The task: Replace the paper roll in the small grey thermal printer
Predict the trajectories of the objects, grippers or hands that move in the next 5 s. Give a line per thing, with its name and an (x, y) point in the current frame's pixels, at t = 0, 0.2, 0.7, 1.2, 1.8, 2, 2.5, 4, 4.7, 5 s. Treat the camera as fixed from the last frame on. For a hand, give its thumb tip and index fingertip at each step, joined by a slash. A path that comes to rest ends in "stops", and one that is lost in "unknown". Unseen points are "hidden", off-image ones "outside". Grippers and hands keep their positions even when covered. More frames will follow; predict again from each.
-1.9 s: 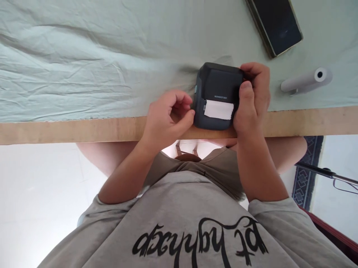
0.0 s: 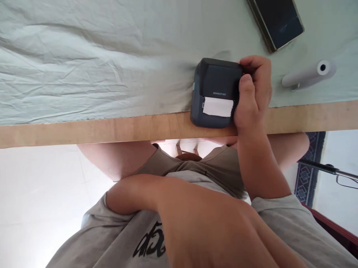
thin paper roll with wide black core: hidden hidden hidden hidden hidden hidden hidden (335, 48) (273, 69) (278, 66)
left hand: outside/(223, 267) outside (221, 148)/(235, 166) (209, 128)/(196, 82) (210, 129)/(196, 82) (210, 129)/(197, 81) (210, 127)/(196, 84) (190, 112)/(196, 94) (195, 111)/(195, 90) (197, 110)/(195, 92)
right hand: (245, 76)/(237, 65) (247, 75)/(237, 65) (247, 75)/(237, 65) (247, 77)/(236, 64) (249, 74)/(239, 65) (249, 74)/(239, 65) (243, 85)/(240, 62) (347, 45)/(305, 37) (253, 84)/(288, 48) (283, 80)/(340, 42)

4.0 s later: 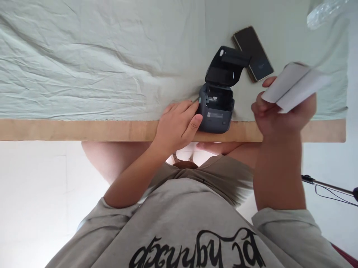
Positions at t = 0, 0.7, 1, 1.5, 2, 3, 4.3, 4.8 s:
thin paper roll with wide black core: (286, 83) (249, 93) (253, 93) stops
white paper roll with narrow core: (283, 97) (283, 97) (283, 97) (288, 94) (229, 91) (222, 104) hidden hidden
left hand: (203, 115)/(201, 105) (205, 115)/(200, 102) (206, 115)/(200, 103) (207, 115)/(200, 103) (207, 116)/(199, 103) (214, 112)/(206, 90) (216, 111)/(207, 93) (217, 128)/(203, 93)
right hand: (296, 82)/(275, 75) (244, 102)/(266, 79) (265, 101)/(299, 79) (268, 94)/(293, 91) (219, 99)/(221, 93) (239, 107)/(238, 94) (221, 77)/(249, 90) (239, 98)/(238, 120)

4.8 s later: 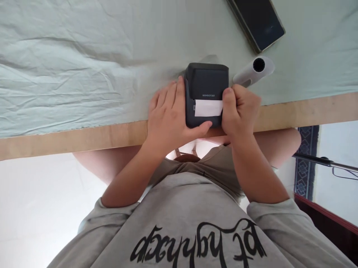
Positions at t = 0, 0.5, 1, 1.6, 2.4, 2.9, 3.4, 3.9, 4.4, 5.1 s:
thin paper roll with wide black core: (252, 72) (252, 72) (252, 72) (252, 72) (252, 72) (252, 72) (252, 72) (252, 72) (257, 73) (238, 78)
white paper roll with narrow core: hidden hidden hidden (208, 91) (210, 87) (298, 102) (289, 71) (271, 81) stops
left hand: (209, 124)/(188, 82) (206, 129)/(187, 87) (203, 119)/(185, 88) stops
right hand: (230, 85)/(234, 111) (233, 82)/(234, 108) (220, 100)/(234, 99) (211, 83)/(211, 82) (217, 92)/(202, 77) (305, 99)/(277, 95) (269, 83)/(293, 64) (261, 81)/(276, 52) (240, 81)/(252, 61) (233, 84)/(231, 57)

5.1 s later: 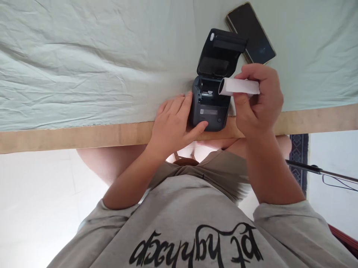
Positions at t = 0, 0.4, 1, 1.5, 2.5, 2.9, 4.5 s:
thin paper roll with wide black core: (239, 87) (219, 82) (218, 83) (218, 79) (213, 98) (213, 107) hidden
left hand: (207, 123)/(191, 94) (207, 124)/(192, 95) (207, 123)/(193, 94) (207, 123)/(193, 94) (205, 122)/(205, 107) (202, 123)/(203, 114) (214, 134)/(198, 94)
right hand: (236, 91)/(235, 71) (216, 86)/(220, 84) (214, 84)/(218, 84) (212, 82)/(222, 82) (226, 100)/(230, 82) (257, 84)/(269, 53) unknown

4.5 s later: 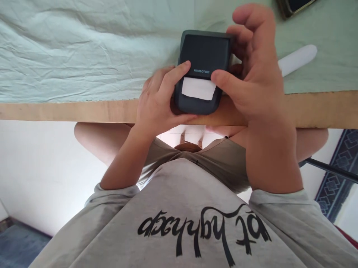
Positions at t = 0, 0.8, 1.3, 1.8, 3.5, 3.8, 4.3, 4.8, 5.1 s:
left hand: (203, 120)/(187, 65) (205, 119)/(177, 58) (203, 120)/(180, 64) (203, 120)/(178, 67) unknown

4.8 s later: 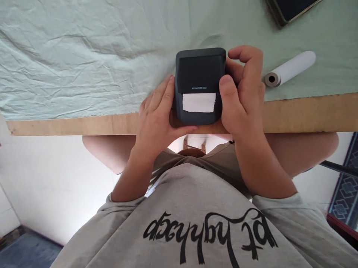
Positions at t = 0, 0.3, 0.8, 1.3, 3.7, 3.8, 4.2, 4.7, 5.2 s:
white paper roll with narrow core: (290, 69) (290, 69) (290, 69) (290, 69) (290, 69) (290, 69) (284, 62) (273, 80) (257, 89)
left hand: (198, 132)/(181, 82) (199, 133)/(181, 85) (196, 130)/(181, 86) (198, 122)/(182, 85) (176, 122)/(184, 86) (178, 121)/(185, 86) (178, 120)/(184, 85) (183, 117)/(184, 86) (184, 116)/(183, 87)

